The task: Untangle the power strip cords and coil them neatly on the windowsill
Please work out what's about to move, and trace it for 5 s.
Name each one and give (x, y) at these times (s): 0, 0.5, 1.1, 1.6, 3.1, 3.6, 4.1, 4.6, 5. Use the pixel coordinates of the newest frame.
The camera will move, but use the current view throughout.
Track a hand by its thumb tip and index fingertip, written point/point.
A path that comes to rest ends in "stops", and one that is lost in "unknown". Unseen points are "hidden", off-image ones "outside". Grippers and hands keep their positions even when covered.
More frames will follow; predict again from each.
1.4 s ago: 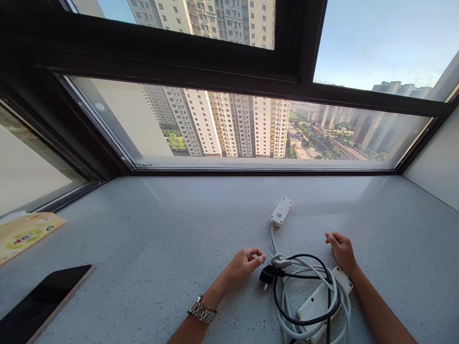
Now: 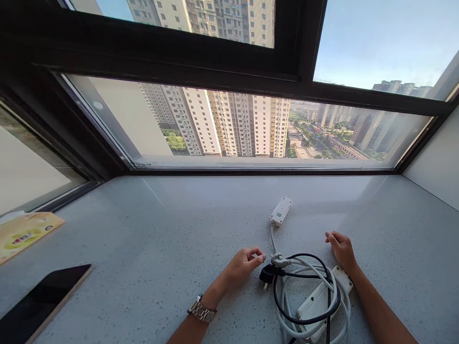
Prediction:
left hand: (267, 255)/(262, 264) (267, 256)/(262, 263) (260, 265)/(263, 261) (258, 269)/(264, 259) (258, 268)/(262, 266) (257, 268)/(262, 266) (257, 263)/(262, 265) (257, 261)/(262, 264) (259, 259)/(262, 265)

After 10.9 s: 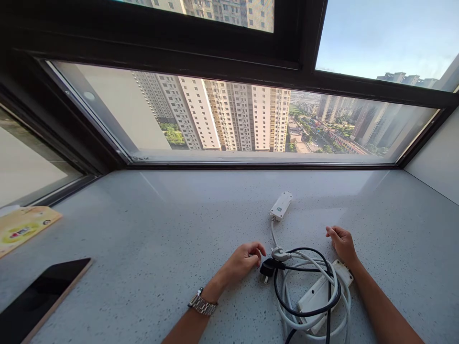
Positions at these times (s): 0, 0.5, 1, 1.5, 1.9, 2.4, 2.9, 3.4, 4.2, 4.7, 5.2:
small white power strip with white cord: (281, 206) (281, 206) (281, 206) (281, 206) (281, 206) (281, 206) (281, 206) (281, 206) (262, 209) (259, 214) (260, 213)
large white power strip with black cord: (323, 293) (323, 293) (323, 293) (323, 293) (323, 293) (323, 293) (323, 293) (323, 293) (323, 293) (321, 295) (322, 275)
left hand: (257, 259)/(265, 258) (260, 264)/(265, 257) (258, 259)/(265, 258) (259, 261)/(263, 257) (258, 263)/(264, 256) (261, 262)/(264, 257) (265, 250)/(260, 258) (267, 251)/(258, 257) (266, 220)/(254, 203) (272, 273)/(278, 256) (283, 244)/(284, 232)
right hand: (327, 227)/(328, 239) (327, 227)/(328, 239) (327, 228)/(328, 240) (328, 227)/(329, 239) (327, 223)/(328, 235) (327, 223)/(330, 235) (324, 225)/(334, 238) (323, 225)/(334, 237) (317, 232)/(317, 240) (312, 255)/(309, 252) (318, 224)/(315, 222)

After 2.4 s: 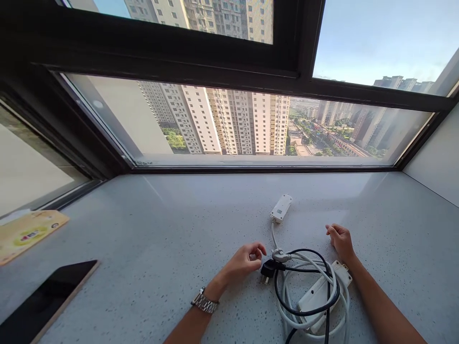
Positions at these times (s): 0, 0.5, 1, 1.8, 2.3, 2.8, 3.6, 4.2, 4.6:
small white power strip with white cord: (281, 209) (281, 209) (281, 209) (262, 211) (259, 216) stops
large white power strip with black cord: (323, 294) (323, 294) (323, 294) (323, 294) (321, 296) (322, 275) (322, 276) (322, 275) (326, 272)
left hand: (261, 264)/(265, 258) (266, 251)/(260, 260) (267, 253)/(259, 259) (266, 222)/(255, 206) (272, 274)/(279, 258) (284, 245)/(284, 234) (278, 252)/(286, 238) (282, 254)/(286, 238) (300, 257)/(302, 242)
right hand: (326, 225)/(329, 237) (324, 227)/(334, 239) (323, 227)/(333, 238) (316, 234)/(317, 242) (311, 256)/(309, 254) (318, 226)/(314, 224) (321, 244)/(322, 243) (314, 233)/(320, 236) (295, 259)/(293, 235)

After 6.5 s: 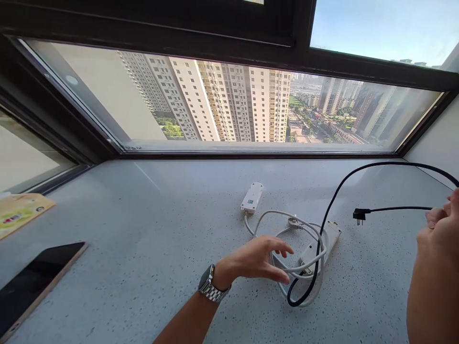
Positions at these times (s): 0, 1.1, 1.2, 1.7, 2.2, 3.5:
left hand: (291, 283)/(294, 258) (219, 189)/(222, 202) (215, 187)/(218, 201) (219, 188)/(222, 206) (218, 189)/(227, 208) (285, 274)/(286, 248)
right hand: (449, 187)/(454, 209) (338, 227)/(339, 227) (329, 240)/(329, 238) (289, 258)/(301, 269) (274, 284)/(285, 287) (306, 275)/(306, 244)

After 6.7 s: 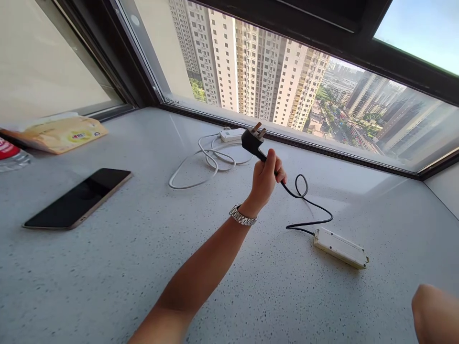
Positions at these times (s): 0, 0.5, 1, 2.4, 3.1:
large white power strip with black cord: (341, 248) (338, 248) (343, 245) (343, 237) (336, 237)
left hand: (274, 146)/(276, 172) (272, 144)/(271, 169) (241, 132)/(260, 163) (226, 116)/(212, 155) (317, 178)/(296, 198)

